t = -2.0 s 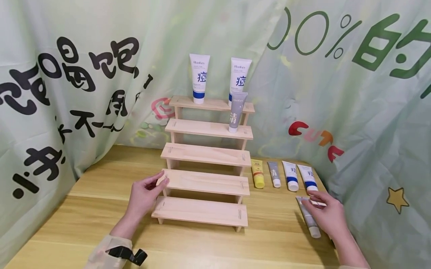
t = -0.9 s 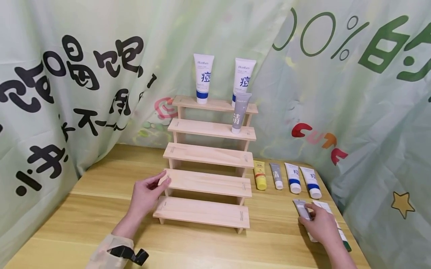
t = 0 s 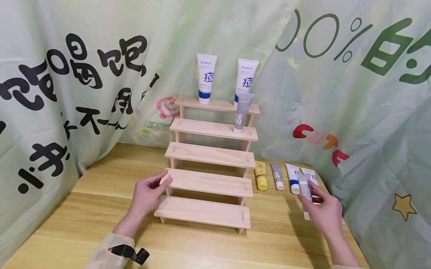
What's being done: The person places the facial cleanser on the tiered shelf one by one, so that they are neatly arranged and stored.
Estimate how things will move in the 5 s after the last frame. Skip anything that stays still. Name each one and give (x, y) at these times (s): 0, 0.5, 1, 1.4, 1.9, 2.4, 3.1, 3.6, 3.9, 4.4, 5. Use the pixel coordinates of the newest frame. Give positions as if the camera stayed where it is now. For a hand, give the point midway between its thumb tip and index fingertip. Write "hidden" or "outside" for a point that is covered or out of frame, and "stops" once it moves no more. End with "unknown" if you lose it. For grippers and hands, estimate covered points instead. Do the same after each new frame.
gray cleanser tube: (306, 195) (300, 169) (289, 149) (274, 138) (249, 124) (224, 111) (210, 103) (203, 106) (202, 107) stops
right hand: (308, 188) (304, 163) (293, 141) (277, 129) (252, 115) (225, 100) (212, 94) (207, 97) (205, 99) (203, 101) (203, 102)

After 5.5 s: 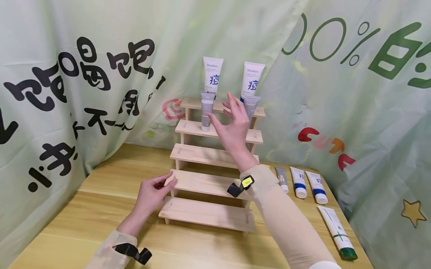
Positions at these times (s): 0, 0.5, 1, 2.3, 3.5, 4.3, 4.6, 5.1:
white tube with green cap: (337, 232) (337, 232) (337, 232) (337, 232) (337, 232) (335, 222) (328, 209) (319, 187)
right hand: (221, 102) (241, 118) (274, 142) (326, 194) (336, 221) (335, 204) (330, 192) (325, 174)

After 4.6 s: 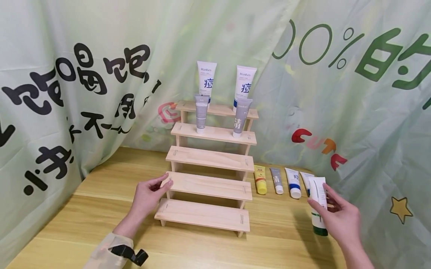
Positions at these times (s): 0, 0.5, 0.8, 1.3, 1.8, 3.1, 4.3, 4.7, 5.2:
white tube with green cap: (319, 206) (308, 185) (295, 175) (278, 159) (258, 142) (214, 133) (197, 135) stops
right hand: (322, 191) (316, 173) (303, 164) (286, 149) (265, 132) (217, 123) (197, 127) (198, 129) (206, 138)

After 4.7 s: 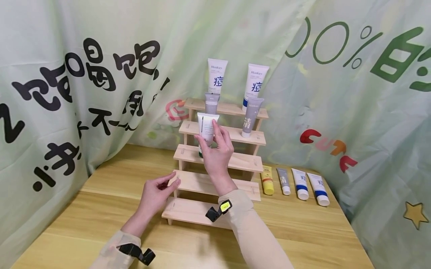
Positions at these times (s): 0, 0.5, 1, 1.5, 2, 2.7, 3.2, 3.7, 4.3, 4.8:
yellow cleanser tube: (267, 180) (267, 180) (267, 180) (267, 180) (267, 180) (267, 180) (273, 172) (283, 162) (278, 145) (261, 139)
right hand: (208, 128) (216, 138) (253, 147) (276, 153) (273, 164) (270, 172) (277, 164) (288, 154) (284, 137) (267, 131)

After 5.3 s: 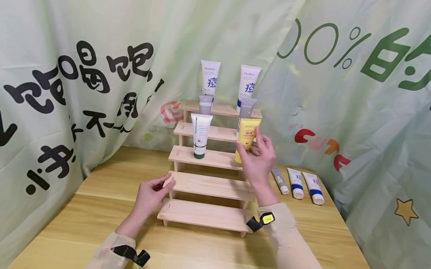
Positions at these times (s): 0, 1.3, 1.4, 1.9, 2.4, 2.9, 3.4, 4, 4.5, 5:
gray cleanser tube: hidden hidden hidden hidden (280, 180) (280, 180) (278, 179) (278, 177) (282, 168) (283, 163)
right hand: (251, 135) (256, 140) (258, 141) (274, 149) (288, 158) (288, 167) (283, 172) (282, 170) (286, 161) (288, 156)

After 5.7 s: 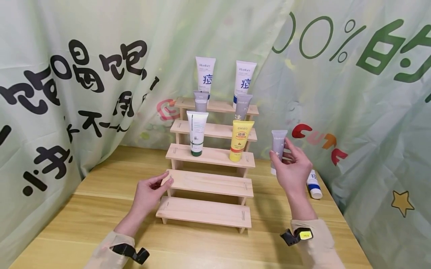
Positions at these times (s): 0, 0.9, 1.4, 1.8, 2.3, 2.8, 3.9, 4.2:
gray cleanser tube: (277, 151) (250, 154) (226, 157) (210, 159) (197, 163) (193, 166) stops
right hand: (283, 144) (256, 148) (230, 151) (214, 154) (200, 159) (196, 162) (215, 169) (242, 170)

